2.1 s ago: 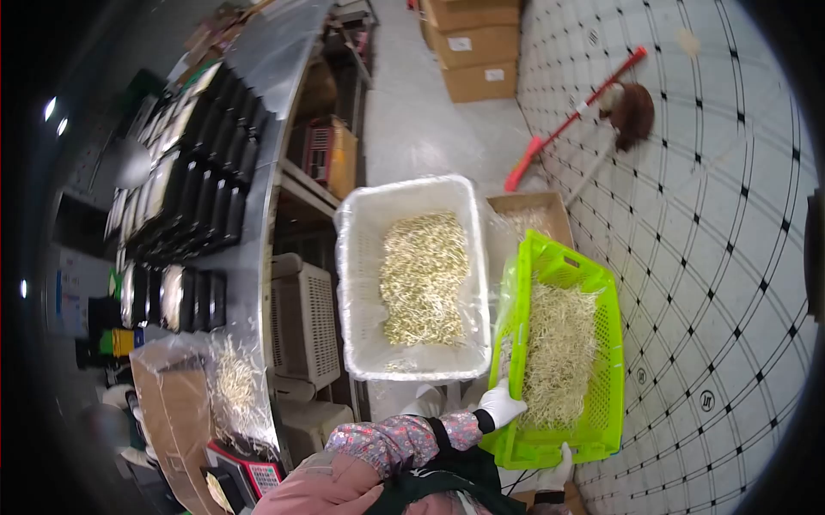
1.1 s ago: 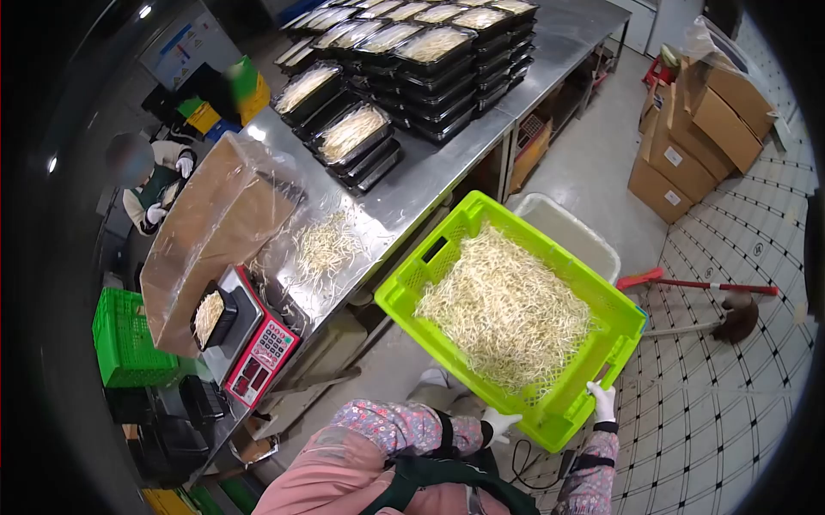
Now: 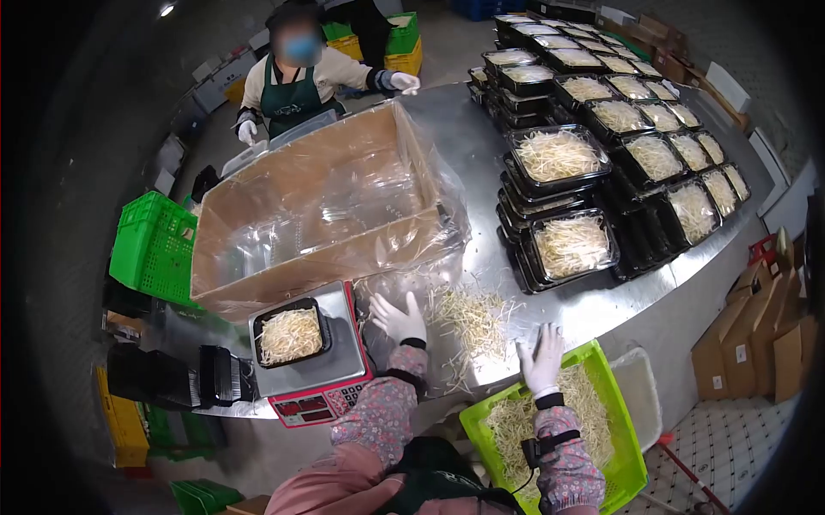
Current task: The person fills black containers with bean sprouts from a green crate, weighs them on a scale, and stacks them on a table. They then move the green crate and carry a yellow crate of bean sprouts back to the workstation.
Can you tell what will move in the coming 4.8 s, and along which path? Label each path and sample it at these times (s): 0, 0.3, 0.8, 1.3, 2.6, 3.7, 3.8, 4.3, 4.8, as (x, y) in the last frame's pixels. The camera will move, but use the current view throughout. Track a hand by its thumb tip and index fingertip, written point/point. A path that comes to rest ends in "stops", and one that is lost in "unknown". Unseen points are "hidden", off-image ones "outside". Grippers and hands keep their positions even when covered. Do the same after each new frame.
lime green crate of bean sprouts: (554, 431) (554, 431) (554, 431) (553, 433) (571, 440) (587, 419) stops
short stack of filled black containers: (567, 250) (567, 250) (567, 250) (567, 250) (567, 250) (567, 250) (567, 250) (553, 224) (548, 179)
tall stack of filled black containers: (554, 167) (554, 167) (554, 167) (554, 167) (554, 167) (554, 167) (554, 167) (550, 153) (536, 113)
left hand: (410, 295)/(375, 295) (464, 292)/(453, 273) (475, 351)/(434, 308) (536, 372)/(529, 326) (545, 379)/(551, 368) (492, 279)/(476, 266) (487, 233)/(472, 234) (502, 179)/(492, 181) (501, 139)/(503, 147)
right hand: (522, 347)/(547, 325) (480, 294)/(494, 266) (455, 289)/(454, 279) (579, 448)/(585, 437) (588, 477)/(597, 470) (608, 445)/(643, 434) (608, 382)/(630, 364) (580, 233)/(587, 232) (575, 181)/(571, 185)

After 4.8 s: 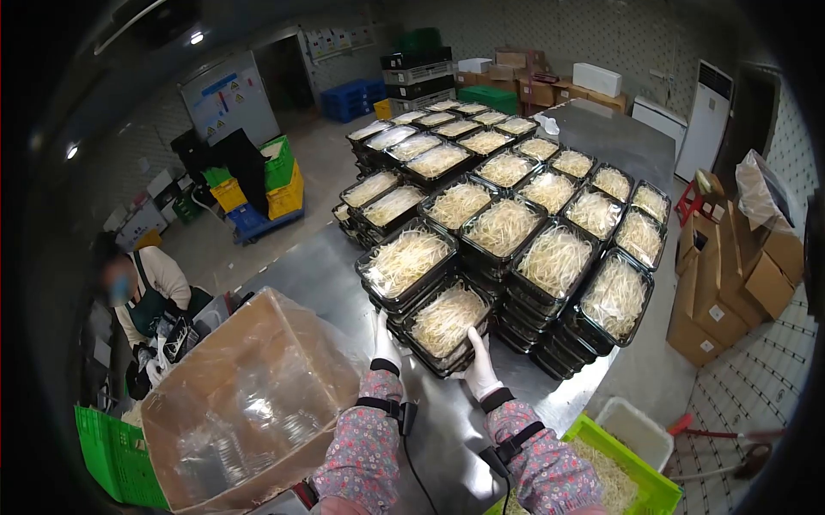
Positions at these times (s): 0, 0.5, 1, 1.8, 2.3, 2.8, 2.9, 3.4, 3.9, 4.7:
lime green crate of bean sprouts: (603, 479) (603, 479) (603, 479) (576, 504) outside (624, 507) outside outside outside (655, 507)
left hand: (381, 310)/(389, 308) (381, 350)/(399, 356) (383, 328)/(400, 316) (531, 512)/(530, 491) (530, 504)/(519, 496) (584, 496)/(575, 494) (578, 513)/(570, 509) (593, 505)/(585, 502) (573, 502)/(567, 499) (623, 487)/(613, 486)
right hand: (474, 331)/(472, 324) (481, 359)/(491, 353) (564, 438)/(567, 421) outside outside unknown

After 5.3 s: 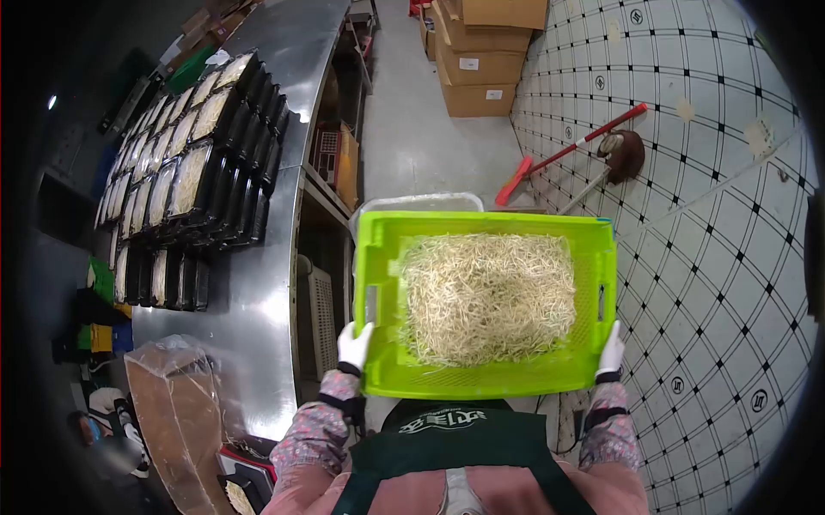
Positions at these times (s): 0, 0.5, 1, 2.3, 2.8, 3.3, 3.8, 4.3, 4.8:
lime green crate of bean sprouts: (486, 303) (477, 301) (474, 298) (504, 279) (505, 286) (506, 289) (498, 296) (478, 294) (464, 295)
left hand: (367, 324)/(365, 326) (360, 326)/(359, 325) (354, 317)/(354, 320) (391, 297)/(387, 298) (391, 304)/(387, 308) (393, 309)/(388, 310) (382, 318)/(379, 318) (360, 318)/(358, 318) (345, 316)/(345, 318)
right hand: (617, 322)/(599, 330) (613, 321)/(594, 338) (611, 324)/(594, 338) (636, 293)/(616, 300) (637, 302)/(619, 308) (639, 305)/(620, 312) (631, 315)/(613, 321) (615, 316)/(596, 327) (600, 316)/(585, 327)

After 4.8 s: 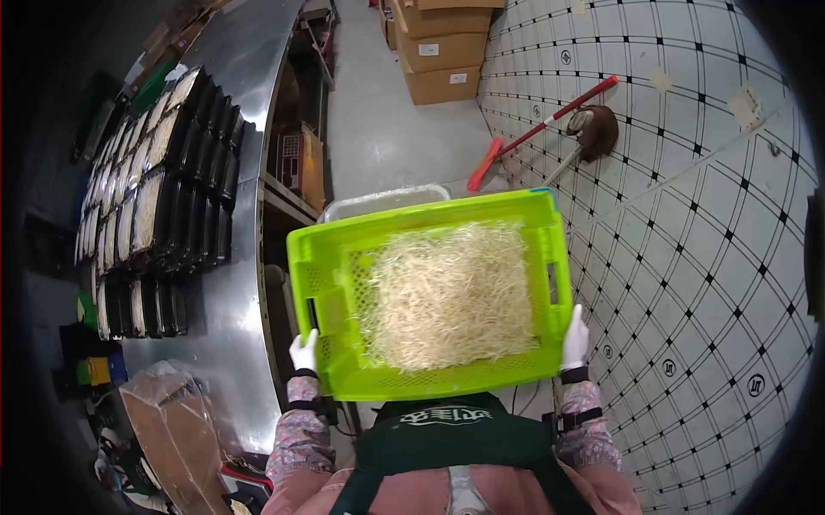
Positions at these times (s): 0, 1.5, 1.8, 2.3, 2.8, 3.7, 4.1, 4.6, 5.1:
lime green crate of bean sprouts: (432, 296) (420, 291) (464, 290) (458, 295) (440, 292) (444, 294) (454, 292) (432, 276) (426, 293)
left hand: (316, 328)/(316, 329) (303, 318)/(303, 320) (352, 320)/(348, 321) (345, 331)/(343, 333) (322, 319)/(325, 323) (325, 322)/(332, 328) (321, 321)/(329, 331) (310, 310)/(313, 304) (296, 317)/(306, 317)
right hand: (579, 307)/(565, 317) (570, 303)/(551, 309) (611, 301)/(588, 306) (608, 302)/(589, 313) (588, 298)/(571, 314) (598, 303)/(580, 317) (615, 318)/(590, 320) (581, 275)/(569, 287) (566, 283)/(556, 300)

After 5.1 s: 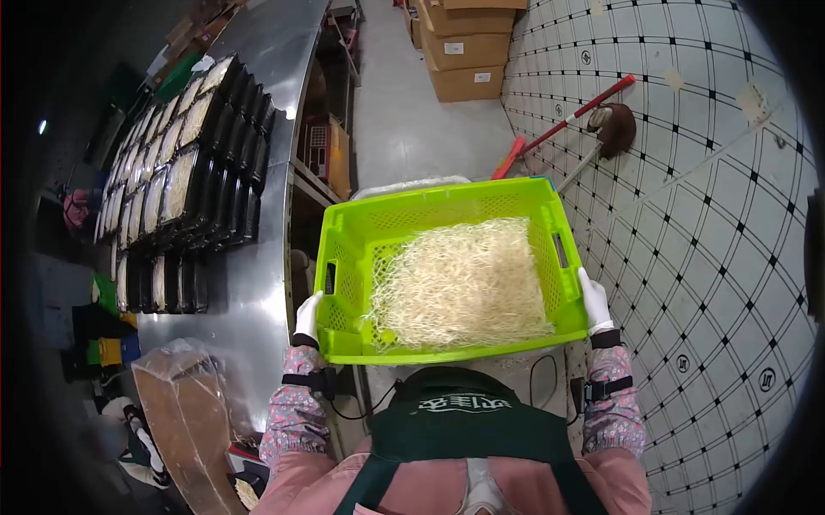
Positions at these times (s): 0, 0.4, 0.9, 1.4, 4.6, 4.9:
lime green crate of bean sprouts: (451, 273) (456, 274) (451, 273) (453, 279) (327, 392) (327, 392)
left hand: (322, 293)/(332, 293) (314, 300)/(337, 304) (308, 298)/(333, 305) (332, 319)/(349, 325) unknown
right hand: (585, 269)/(576, 287) (605, 293)/(586, 303) (613, 295)/(589, 300) (611, 254)/(588, 267) unknown

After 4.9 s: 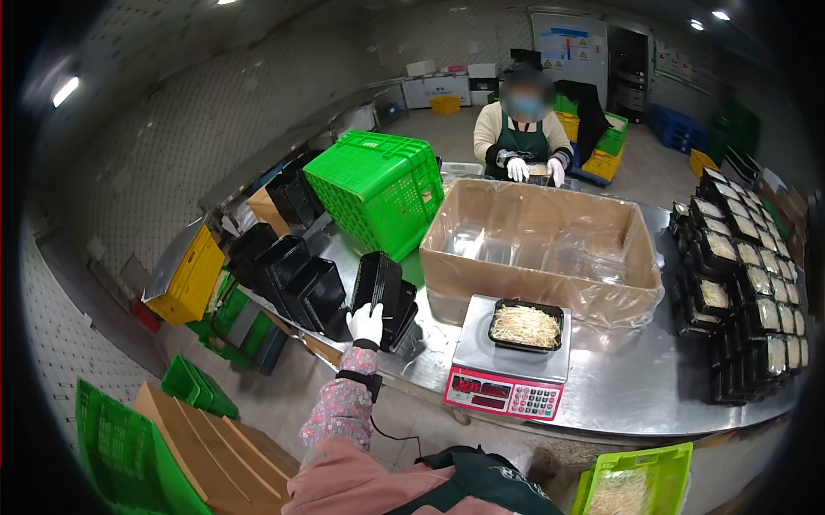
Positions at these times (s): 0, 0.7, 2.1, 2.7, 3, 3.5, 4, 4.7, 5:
lime green crate of bean sprouts: (632, 484) outside outside stops
empty black plastic container: (378, 286) (686, 379) (683, 394) stops
empty black plastic container: (383, 294) (680, 386) (638, 394) stops
handful of bean sprouts: hidden hidden outside outside (618, 514) (621, 513) outside outside outside
left hand: (381, 306)/(373, 307) (668, 400)/(668, 392) outside/(640, 514) outside/(651, 503) (637, 506)/(658, 493) (635, 506)/(652, 493) outside/(637, 511) outside (616, 507)/(627, 509)
right hand: (623, 514)/outside outside outside outside outside outside outside/(659, 513) outside outside

